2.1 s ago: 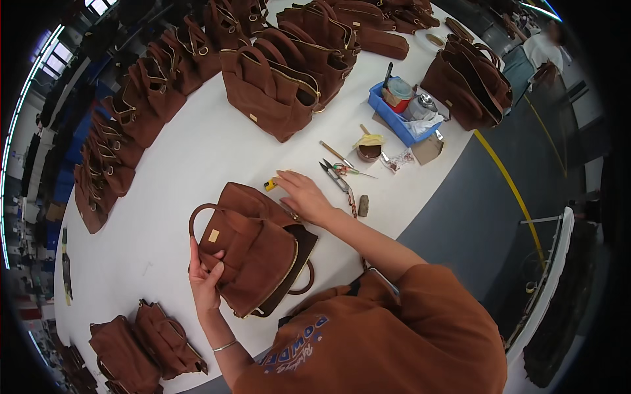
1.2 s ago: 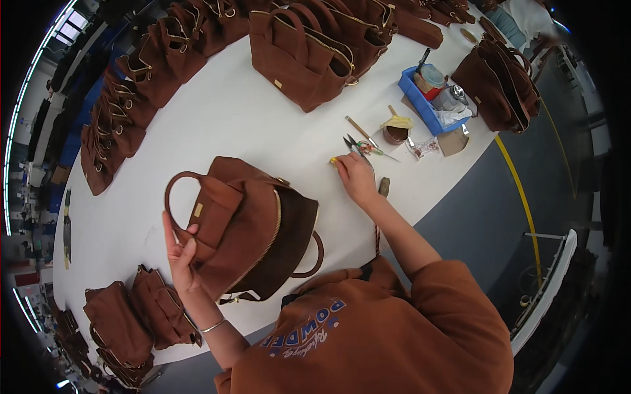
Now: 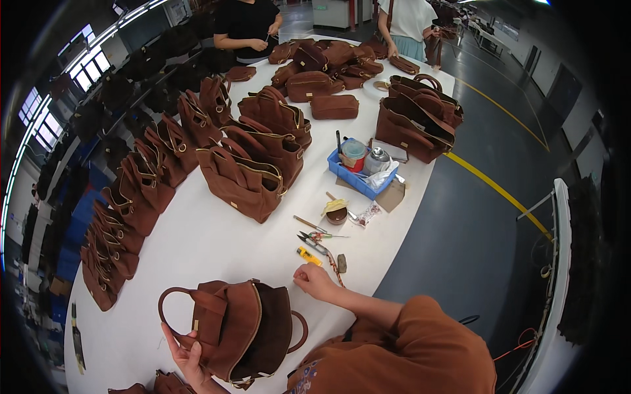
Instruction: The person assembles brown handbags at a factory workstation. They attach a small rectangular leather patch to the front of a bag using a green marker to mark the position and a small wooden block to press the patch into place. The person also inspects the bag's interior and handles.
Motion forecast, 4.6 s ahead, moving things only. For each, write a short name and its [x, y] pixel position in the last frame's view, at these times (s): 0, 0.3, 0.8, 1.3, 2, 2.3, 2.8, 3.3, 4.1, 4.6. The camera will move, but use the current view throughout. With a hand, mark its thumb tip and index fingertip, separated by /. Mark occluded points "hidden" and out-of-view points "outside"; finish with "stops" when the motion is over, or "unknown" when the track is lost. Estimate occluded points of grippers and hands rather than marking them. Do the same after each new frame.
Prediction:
brown handbag with gold plate: [237, 328] [249, 312] [249, 312] [256, 300] [257, 300] [258, 300] [256, 300] [259, 300] [252, 305] [248, 304]
small tan block: hidden [300, 261] [242, 305] hidden hidden hidden hidden hidden [243, 305] [235, 317]
left hand: [199, 344]/[163, 324] [217, 328]/[185, 307] [237, 323]/[206, 302] [236, 325]/[204, 305] [238, 325]/[206, 303] stops
right hand: [295, 280]/[298, 276] [296, 252]/[297, 249] [244, 308]/[236, 294] [225, 325]/[221, 321] [232, 327]/[231, 321] [229, 326]/[230, 321] [231, 325]/[231, 320] [227, 322]/[227, 318] [242, 305]/[245, 301] [232, 319]/[231, 313]

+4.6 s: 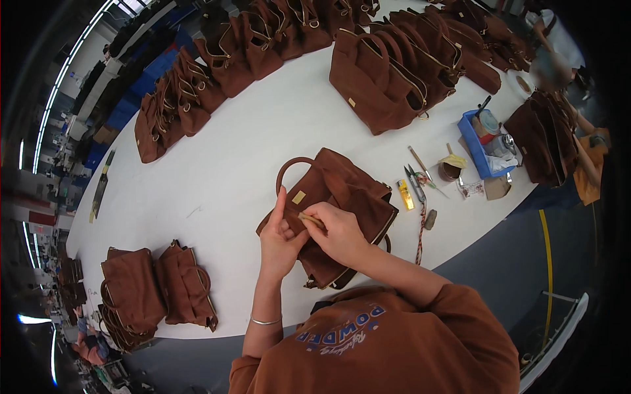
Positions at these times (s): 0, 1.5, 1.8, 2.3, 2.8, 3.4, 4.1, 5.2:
small tan block: [312, 221] hidden hidden hidden [328, 219] [309, 220] [319, 243] hidden
left hand: [310, 228]/[282, 186] [305, 232]/[282, 191] [302, 235]/[280, 193] [302, 234]/[280, 192] [310, 231]/[281, 190] [299, 228]/[277, 195] [289, 218]/[276, 195] [287, 204]/[281, 185]
right hand: [308, 221]/[311, 214] [299, 225]/[303, 221] [307, 232]/[309, 225] [300, 228]/[305, 224] [327, 219]/[331, 217] [309, 221]/[315, 215] [315, 238]/[305, 232] [343, 223]/[346, 248]

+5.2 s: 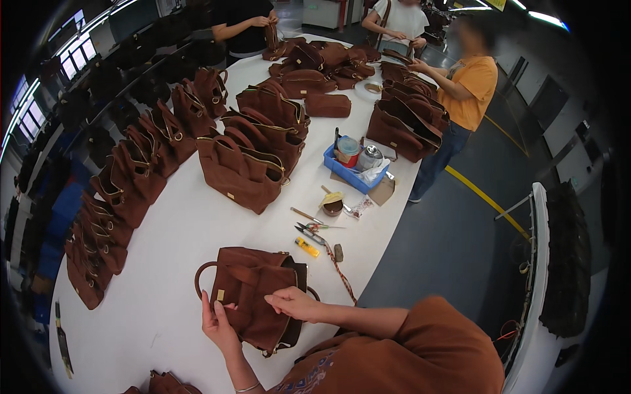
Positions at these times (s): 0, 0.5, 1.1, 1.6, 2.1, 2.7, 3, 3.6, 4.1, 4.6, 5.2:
brown handbag with gold plate: [256, 297] [257, 298] [256, 298] [250, 305] [250, 305] [249, 305] [247, 303] [248, 305] [247, 306] [239, 308] [239, 326]
left hand: [217, 303]/[206, 291] [216, 307]/[203, 296] [214, 308]/[200, 296] [207, 314]/[194, 302] [209, 313]/[196, 302] [202, 314]/[189, 303] [203, 310]/[193, 299] [201, 313]/[197, 301] [202, 315]/[198, 303] [219, 314]/[197, 306] [228, 304]/[201, 291]
right hand: [265, 297]/[280, 313] [276, 295]/[287, 306] [274, 301]/[284, 308] [276, 311]/[280, 315] [275, 312]/[280, 315] [272, 314]/[275, 317] [277, 299]/[281, 310] [288, 269]/[297, 282] [279, 278]/[292, 291] [275, 287]/[288, 302] [285, 308]/[292, 305]

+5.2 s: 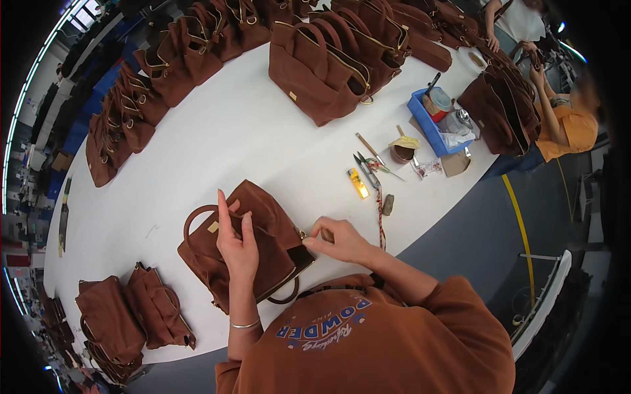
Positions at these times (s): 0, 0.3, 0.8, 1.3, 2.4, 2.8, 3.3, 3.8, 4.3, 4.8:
yellow lighter: [358, 183] [358, 183] [353, 178] [328, 189] [286, 218] [281, 217] [281, 217] [284, 218] [288, 218] [342, 189]
small tan block: [326, 234] [328, 229] [331, 220] stops
left hand: [245, 216]/[220, 192] [246, 217]/[216, 194] [249, 221]/[220, 198] [255, 226]/[229, 199] [270, 225]/[248, 191] [270, 225]/[247, 190] [270, 224]/[246, 191] [271, 217]/[233, 187] [265, 218]/[225, 188] [249, 208]/[219, 190]
right hand: [308, 242]/[316, 241] [324, 223]/[321, 203] [356, 186]/[352, 168] [324, 199]/[321, 182] [285, 203]/[287, 223] [282, 201]/[284, 220] [282, 201]/[283, 221] [282, 198]/[287, 229] [286, 198]/[288, 229] [340, 190]/[344, 192]

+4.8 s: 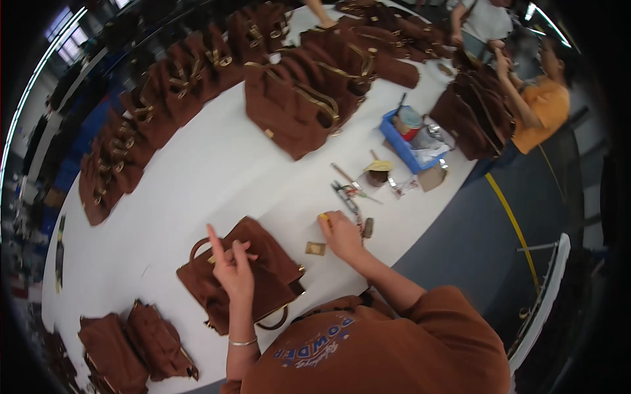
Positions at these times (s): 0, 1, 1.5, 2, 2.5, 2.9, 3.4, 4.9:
brown handbag with gold plate: [242, 276] [246, 276] [245, 276] [240, 273] [233, 255] [233, 249] [228, 253] [192, 243]
left hand: [237, 243]/[208, 228] [233, 243]/[210, 223] [232, 241]/[209, 222] [204, 241]/[191, 223] [179, 233]/[150, 221] [178, 231]/[156, 218] [173, 235]/[152, 223] [235, 263]/[243, 266]
right hand: [322, 219]/[326, 220] [320, 229]/[321, 215] [320, 229]/[322, 212] [324, 227]/[326, 210] [425, 351]/[423, 360] [461, 367]/[439, 383] [292, 250]/[274, 214] [192, 308]/[153, 289]

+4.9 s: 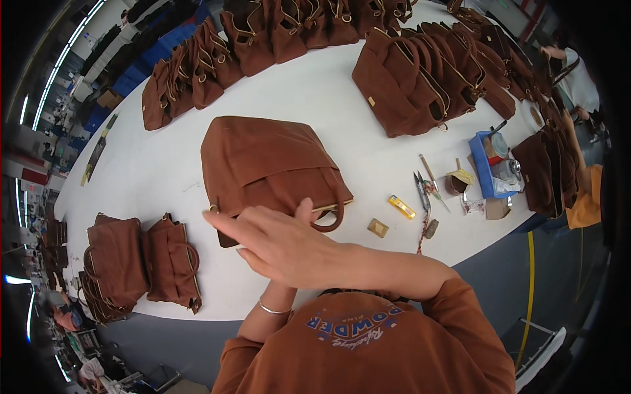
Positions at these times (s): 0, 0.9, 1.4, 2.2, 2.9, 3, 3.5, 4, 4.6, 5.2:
brown handbag with gold plate: [271, 172] [260, 180] [289, 199] [303, 209] stops
left hand: [310, 210]/[314, 216] [232, 222]/[254, 200] [282, 228]/[289, 218] [259, 227]/[268, 225] [225, 200]/[233, 213] [224, 193]/[232, 210] [214, 220]/[215, 240] [236, 269]/[234, 268] [253, 211]/[248, 220] [238, 295]/[235, 291]
right hand: [251, 241]/[219, 205] [293, 230]/[281, 210] [280, 140]/[290, 151] [299, 146]/[309, 164] [296, 150]/[305, 169] [296, 150]/[305, 171] [300, 155]/[307, 173] [310, 149]/[315, 170] stops

